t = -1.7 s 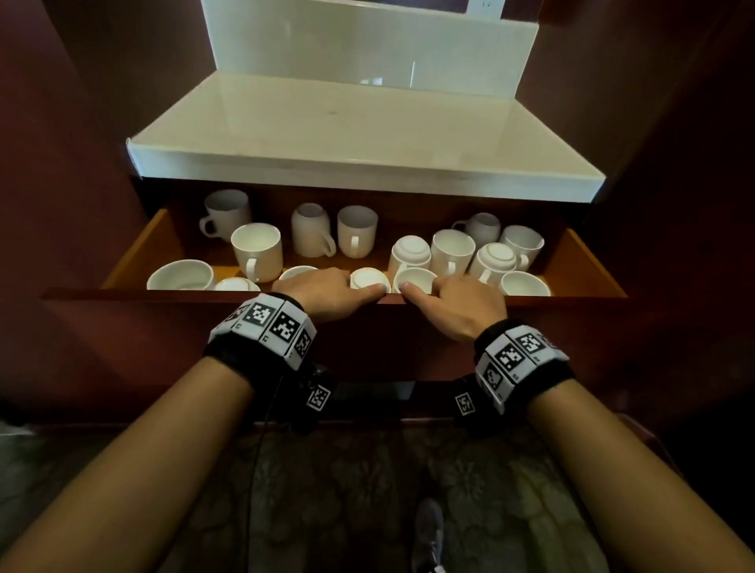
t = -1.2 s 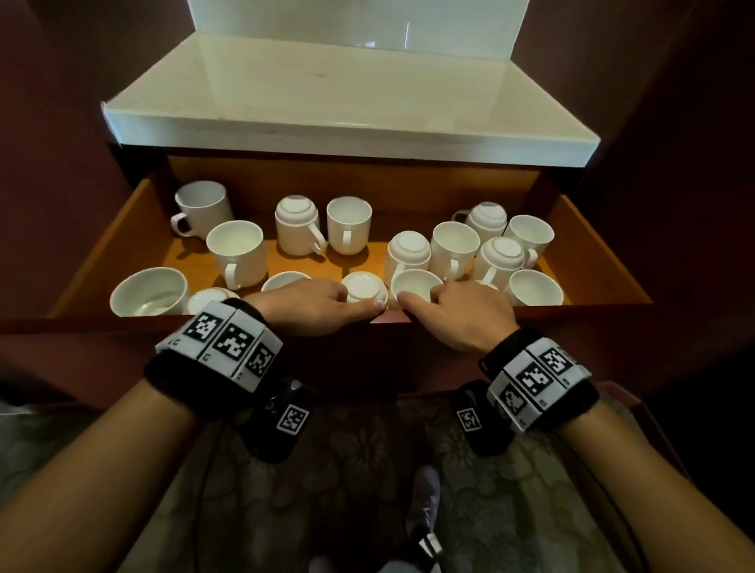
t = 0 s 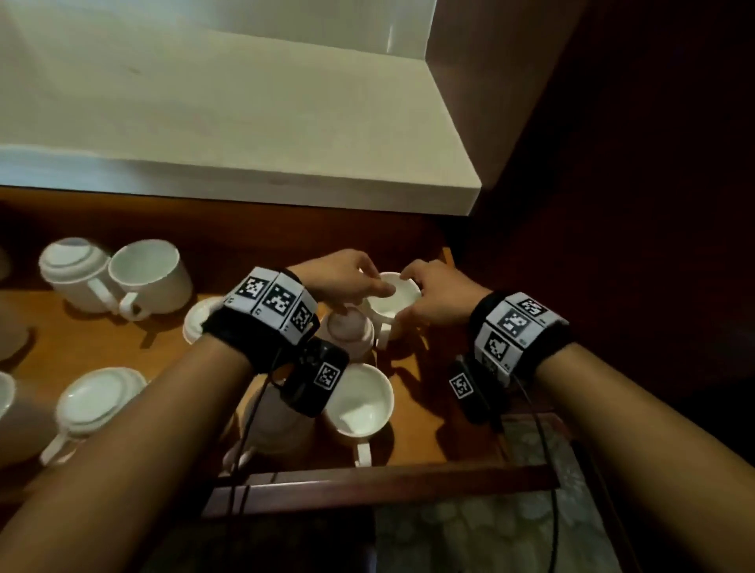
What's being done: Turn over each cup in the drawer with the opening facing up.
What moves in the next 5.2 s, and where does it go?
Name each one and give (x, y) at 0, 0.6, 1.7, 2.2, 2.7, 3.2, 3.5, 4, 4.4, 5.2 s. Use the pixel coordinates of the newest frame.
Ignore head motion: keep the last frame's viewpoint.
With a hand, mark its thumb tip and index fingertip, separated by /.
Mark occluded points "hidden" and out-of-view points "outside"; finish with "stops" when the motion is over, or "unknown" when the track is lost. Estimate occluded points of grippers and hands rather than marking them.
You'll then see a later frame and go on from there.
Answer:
white cup: (392, 302) (391, 301) (425, 372) (430, 399) stops
white cup: (348, 331) (348, 331) hidden (345, 345) (374, 272) (382, 316) (380, 313) (354, 308) stops
white cup: (341, 274) (341, 274) (341, 274) (341, 274) (341, 274) (349, 290) (346, 288) (333, 248) (330, 251) (324, 278)
left hand: (397, 289)/(384, 287) (342, 373)/(342, 366) (409, 355)/(389, 349) (368, 341)/(361, 319) (375, 280)/(359, 246) (364, 306)/(379, 268) (350, 299)/(363, 260) (320, 269)/(317, 215) (305, 311)/(296, 232) (295, 412)/(301, 365)
right hand: (393, 324)/(400, 279) (377, 367)/(392, 360) (444, 406)/(409, 342) (371, 312)/(372, 291) (377, 237)/(361, 268) (382, 338)/(385, 279) (379, 339)/(386, 282) (336, 292)/(348, 229) (318, 268)/(350, 223) (321, 288)/(334, 232)

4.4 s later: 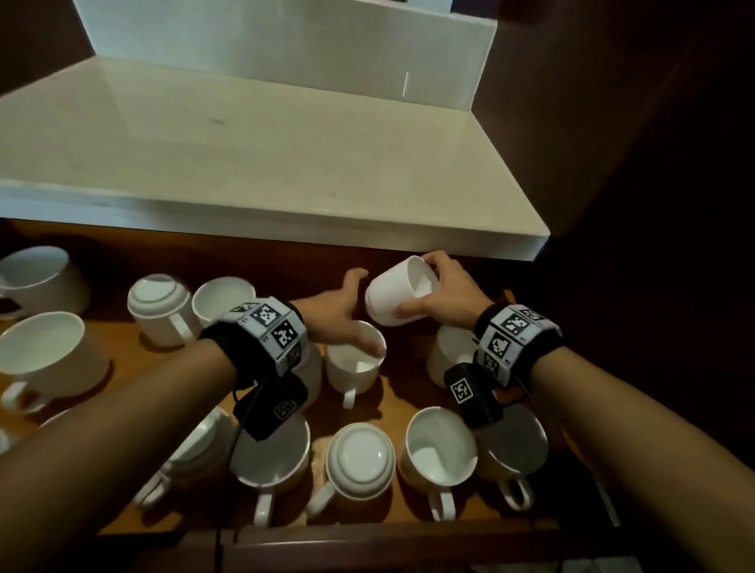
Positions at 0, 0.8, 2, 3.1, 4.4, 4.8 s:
white cup: (401, 292) (392, 319) (389, 343) stops
white cup: (360, 462) (360, 464) (338, 442) (349, 459) stops
white cup: (298, 354) (298, 354) (295, 372) (242, 293) (171, 354) (171, 354)
white cup: (163, 310) (163, 310) (163, 310) hidden (136, 302) (88, 268)
left hand: (384, 352)/(368, 273) (390, 458)/(385, 407) (304, 387)/(304, 328) (239, 317)/(243, 268) (122, 313)/(133, 266) (64, 252)/(65, 270)
right hand: (393, 309)/(418, 265) (393, 328)/(402, 273) (348, 478)/(316, 396) (236, 287)/(243, 283) (131, 296)/(166, 274) (71, 297)/(130, 244)

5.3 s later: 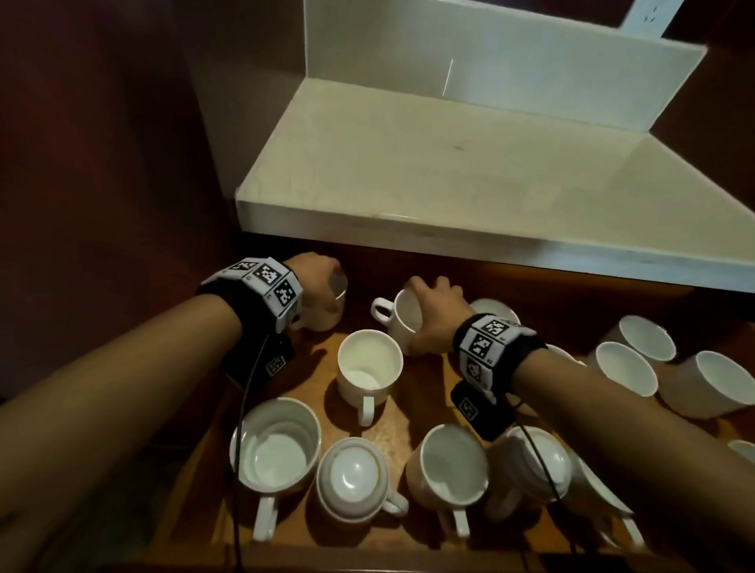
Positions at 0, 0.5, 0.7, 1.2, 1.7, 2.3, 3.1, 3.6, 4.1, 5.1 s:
white cup: (353, 481) (353, 481) (353, 481) (345, 482) (435, 311) (471, 384) (473, 399) (473, 399) (473, 399) (459, 384)
white cup: (531, 467) (531, 467) (531, 467) (531, 467) (531, 467) (530, 464) (556, 399) (504, 354) (384, 421) (372, 454)
white cup: (324, 301) (322, 312) (325, 317) (318, 294) stops
left hand: (340, 306)/(337, 272) (364, 307)/(356, 267) (352, 305)/(359, 284) (317, 353)/(318, 340) (456, 305)/(435, 295) (461, 415)/(482, 351) (554, 352)/(529, 318) (548, 365)/(513, 310) (409, 463)/(403, 367) (380, 483)/(420, 417)
right hand: (401, 346)/(409, 289) (408, 328)/(413, 277) (360, 435)/(361, 404) (371, 513)/(308, 470) (459, 341)/(429, 274) (527, 483)/(489, 421) (580, 431)/(541, 359) (532, 410)/(522, 306) (449, 380)/(435, 331) (491, 369)/(481, 354)

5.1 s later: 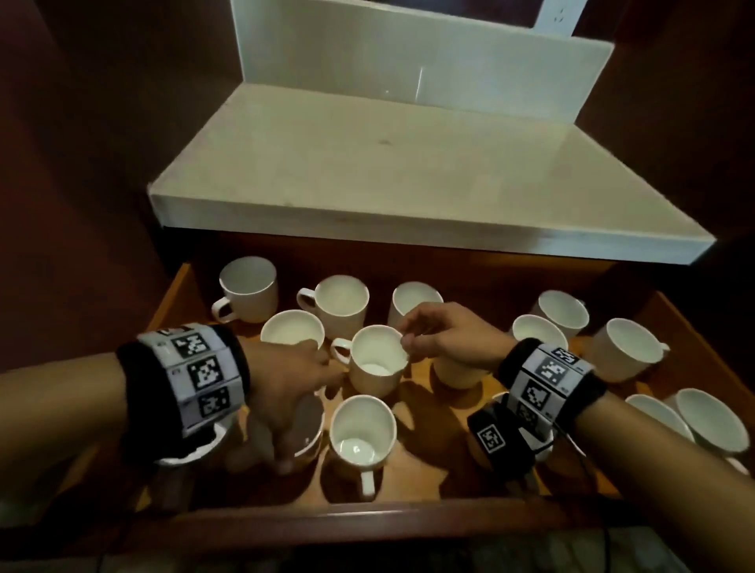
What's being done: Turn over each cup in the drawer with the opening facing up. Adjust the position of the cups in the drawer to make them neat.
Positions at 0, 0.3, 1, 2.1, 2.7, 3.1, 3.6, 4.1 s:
white cup: (709, 423) (709, 423) (709, 423) outside outside outside stops
white cup: (594, 445) (594, 445) (594, 445) (594, 445) (594, 445) (594, 445) (600, 439) (568, 419)
white cup: (458, 369) (458, 369) (485, 352) (473, 346) stops
white cup: (658, 417) (658, 417) (658, 417) (658, 417) (658, 417) (642, 433) (622, 435) (622, 435)
left hand: (288, 451)/(338, 391) (362, 374)/(366, 341) (500, 333)/(490, 315) (701, 413)/(665, 412) (689, 406)/(656, 408) (632, 399)/(626, 398) (611, 445)/(572, 406) (552, 380)/(551, 383)
right hand: (402, 341)/(396, 329) (429, 315)/(427, 299) (543, 308)/(537, 285) (708, 391)/(695, 398) (704, 402)/(697, 396) (680, 425)/(667, 418) (644, 412)/(606, 382) (592, 412)/(571, 396)

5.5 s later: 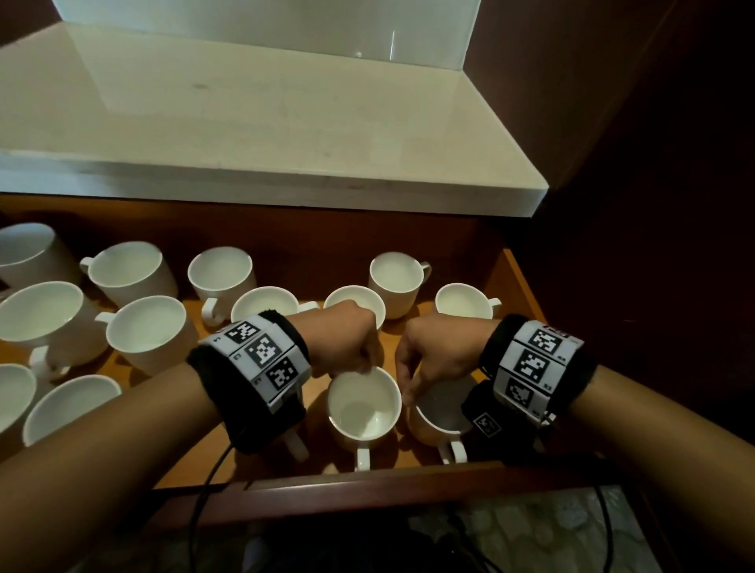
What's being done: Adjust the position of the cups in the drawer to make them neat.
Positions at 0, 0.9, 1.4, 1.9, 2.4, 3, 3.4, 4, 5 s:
white cup: (363, 408) (340, 410) (332, 413) (334, 411) (339, 417) (339, 417) (339, 417) (339, 417) hidden
white cup: (264, 306) (264, 306) (264, 306) (264, 306) (264, 306) (264, 306) (254, 323) (202, 354) (170, 413)
white cup: (151, 332) (151, 332) (151, 332) (151, 332) (152, 332) (154, 332) (145, 329) (125, 316) (125, 316)
white cup: (442, 413) hidden hidden hidden (412, 400) stops
left hand: (366, 365)/(374, 369) (269, 447)/(320, 358) (272, 459)/(303, 373) (272, 455)/(308, 370) (204, 376)/(246, 298) (140, 364)/(166, 299) (145, 356)/(149, 299) (184, 387)/(212, 309) (133, 450)/(200, 377)
right hand: (400, 400)/(404, 393) (334, 444)/(300, 358) (318, 437)/(306, 388) (314, 435)/(309, 391) (274, 397)/(268, 334) (142, 400)/(153, 337) (237, 348)/(260, 287) (201, 375)/(211, 334) (210, 410)/(221, 402)

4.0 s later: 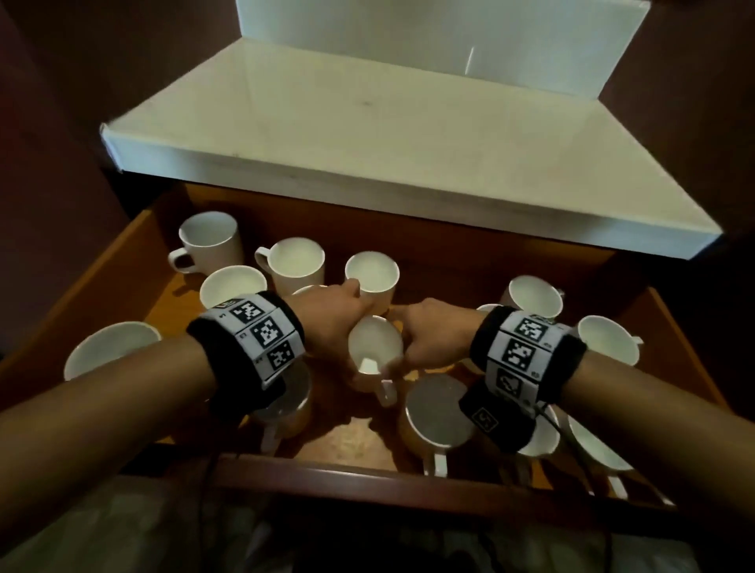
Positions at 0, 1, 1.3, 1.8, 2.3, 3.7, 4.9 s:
white cup: (375, 351) (356, 401) (356, 401) (343, 402) (338, 412) hidden (303, 406)
white cup: (208, 388) (208, 388) (208, 388) (208, 388) (208, 388) (194, 386) (187, 384)
white cup: (284, 399) (284, 399) (284, 399) (278, 390) (280, 392) (255, 399) (255, 399)
wide white cup: (112, 351) (112, 351) (112, 351) (112, 351) (112, 351) (112, 351) (79, 359)
left hand: (358, 379)/(374, 310) (327, 429)/(374, 372) (329, 430)/(370, 369) (249, 414)/(312, 355) (245, 428)/(301, 367) (176, 375)/(198, 354) (166, 255)/(172, 241)
right hand: (381, 371)/(379, 333) (390, 404)/(390, 398) (391, 404)/(394, 397) (307, 413)/(305, 354) (290, 415)/(293, 361) (198, 411)/(173, 345) (95, 377)/(101, 304)

